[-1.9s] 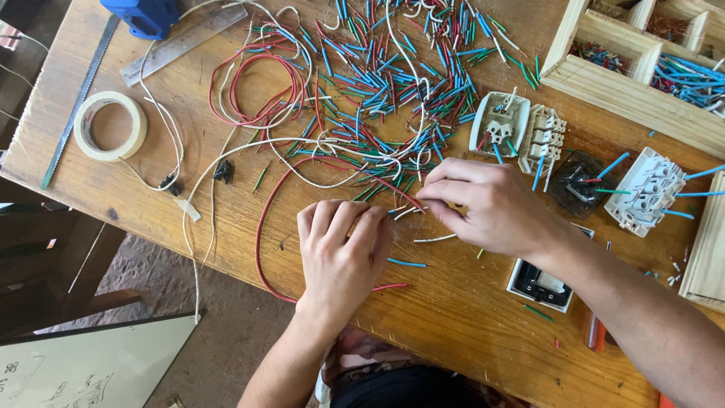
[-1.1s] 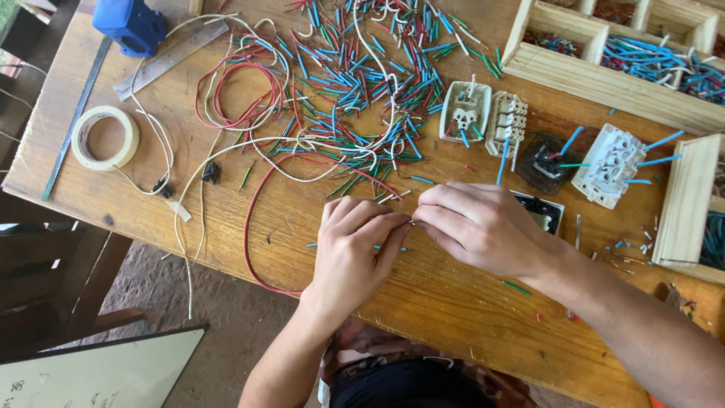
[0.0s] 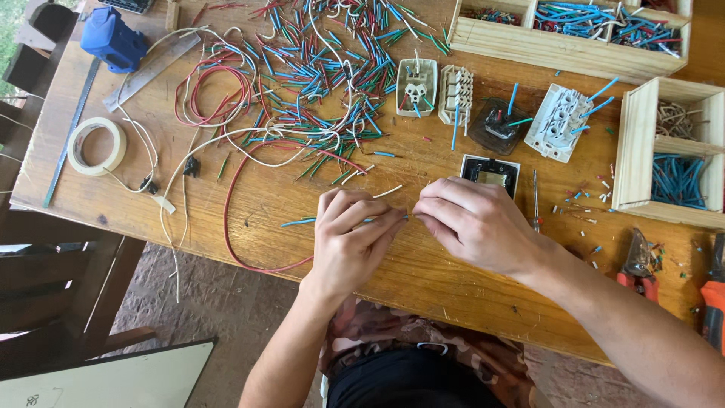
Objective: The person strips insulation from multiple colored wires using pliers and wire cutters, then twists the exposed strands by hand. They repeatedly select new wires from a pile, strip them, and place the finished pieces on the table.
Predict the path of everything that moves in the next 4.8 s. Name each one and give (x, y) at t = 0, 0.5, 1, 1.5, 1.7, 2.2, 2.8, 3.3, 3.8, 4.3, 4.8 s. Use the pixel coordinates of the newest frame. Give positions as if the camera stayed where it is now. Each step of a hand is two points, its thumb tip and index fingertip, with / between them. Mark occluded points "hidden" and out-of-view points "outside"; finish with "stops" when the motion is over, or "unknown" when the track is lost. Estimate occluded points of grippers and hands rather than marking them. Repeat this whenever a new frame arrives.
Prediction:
short blue wire with stripped end: (376, 219) (387, 210) (424, 223) hidden hidden hidden (623, 290) (566, 284) (570, 279) stops
large orange and gray combination pliers: (715, 295) (715, 295) (715, 295) (715, 295) outside (705, 303) (698, 323) (656, 308) (641, 300) (636, 297) (635, 298)
left hand: (401, 217)/(404, 216) (386, 209)/(388, 205) (424, 232)/(425, 219) (522, 249)/(524, 248) (565, 268)/(562, 264) (675, 320)/(674, 313) (635, 294)/(640, 295) (587, 287)/(583, 286) (571, 281)/(567, 277) stops
right hand: (421, 211)/(418, 213) (420, 199)/(423, 205) (435, 218)/(433, 220) (611, 280)/(624, 273) (704, 308)/outside (701, 325)/outside outside (693, 284)/(668, 259) (680, 281)/(657, 265) (670, 273)/(647, 258) (676, 280)/(651, 262)

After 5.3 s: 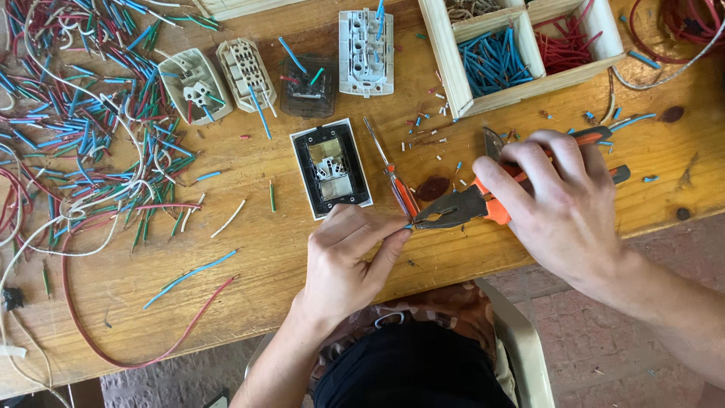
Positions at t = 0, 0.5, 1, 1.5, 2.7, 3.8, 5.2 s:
short blue wire with stripped end: (403, 228) (400, 227) (386, 233) (391, 232) (387, 231) (381, 232) (375, 235)
large orange and gray combination pliers: (503, 195) (495, 194) (495, 194) (490, 194) (480, 196) (473, 198) (467, 200)
left hand: (403, 231)/(405, 227) (401, 228)/(400, 227) (406, 243)/(398, 225) (389, 235)/(390, 230) (385, 233)/(382, 228) (383, 234)/(380, 236) (384, 250)/(380, 233)
right hand: (515, 167)/(484, 165) (500, 165)/(475, 164) (501, 163)/(478, 166) (501, 160)/(473, 167) (493, 171)/(463, 168) (483, 163)/(455, 165) (474, 161)/(454, 165)

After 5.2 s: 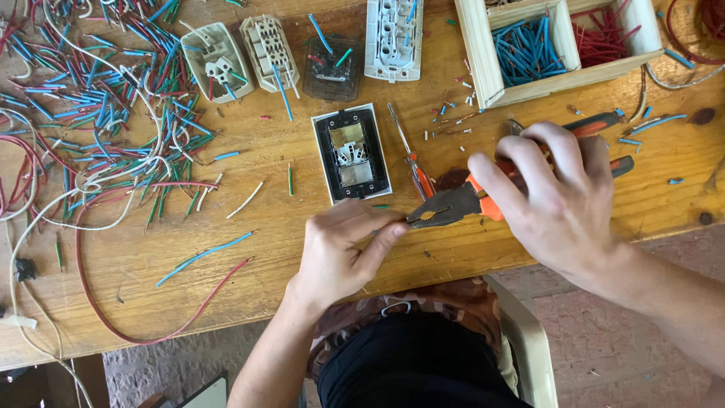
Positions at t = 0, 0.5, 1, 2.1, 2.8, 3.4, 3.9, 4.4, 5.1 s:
short blue wire with stripped end: (399, 223) (401, 224) (404, 222) (382, 230) (401, 221) (402, 222) (403, 221) (394, 225) (380, 231)
left hand: (409, 239)/(403, 222) (401, 228)/(401, 237) (402, 227)/(402, 226) (402, 229)/(400, 233) (399, 226)/(399, 220) (401, 228)/(402, 227) (400, 227)/(398, 220) stops

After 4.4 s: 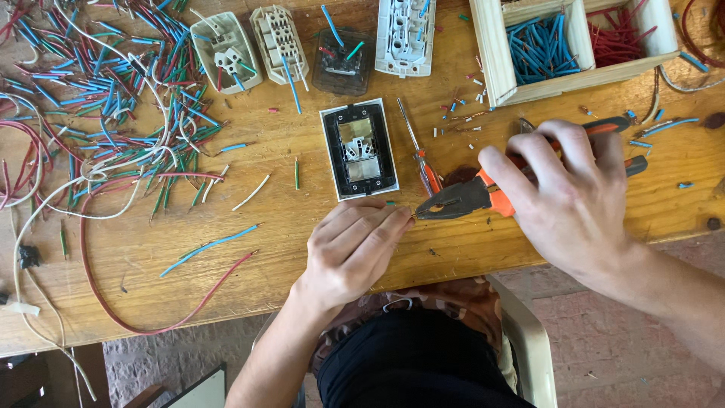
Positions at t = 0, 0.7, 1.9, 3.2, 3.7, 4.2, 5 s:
short blue wire with stripped end: (401, 221) (387, 226) (405, 221) (404, 220) (402, 218) (400, 218) (404, 223)

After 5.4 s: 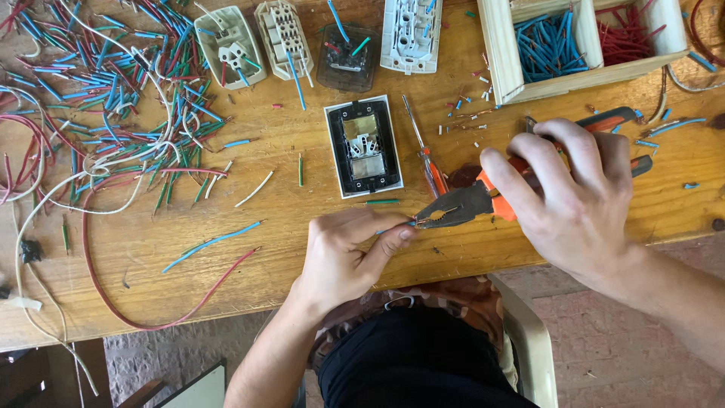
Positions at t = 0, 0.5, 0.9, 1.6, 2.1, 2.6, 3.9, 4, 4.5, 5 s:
short blue wire with stripped end: (391, 229) (406, 226) (406, 225) (387, 236) (405, 227) (406, 227) (407, 235) (406, 233) (395, 230) (402, 229)
right hand: (511, 145)/(491, 156) (515, 146)/(495, 158) (515, 161)/(484, 166) (500, 143)/(487, 155) (513, 146)/(490, 160) (514, 147)/(489, 159) (507, 149)/(488, 162) (510, 146)/(491, 162) (509, 145)/(489, 153) (512, 151)/(488, 161)

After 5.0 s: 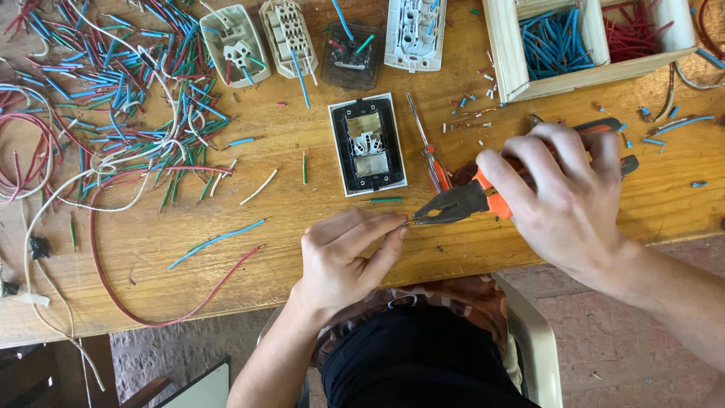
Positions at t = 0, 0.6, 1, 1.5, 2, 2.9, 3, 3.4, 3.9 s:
short blue wire with stripped end: (403, 226) (399, 231) (378, 240) (385, 244) (408, 229) (408, 223) (406, 222) (409, 225) (393, 212)
left hand: (398, 227)/(400, 222) (400, 236)/(401, 228) (397, 233)/(400, 235) (405, 236)/(409, 243) (408, 235)/(404, 225) (411, 233)/(403, 218) (410, 235)/(402, 219) (405, 229)/(404, 219) (389, 221)/(391, 211)
right hand: (515, 147)/(491, 158) (520, 193)/(470, 167) (502, 141)/(482, 147) (497, 147)/(487, 161) (519, 145)/(491, 160) (511, 147)/(488, 157) (518, 145)/(489, 156) (510, 152)/(487, 159) (535, 169)/(489, 157)

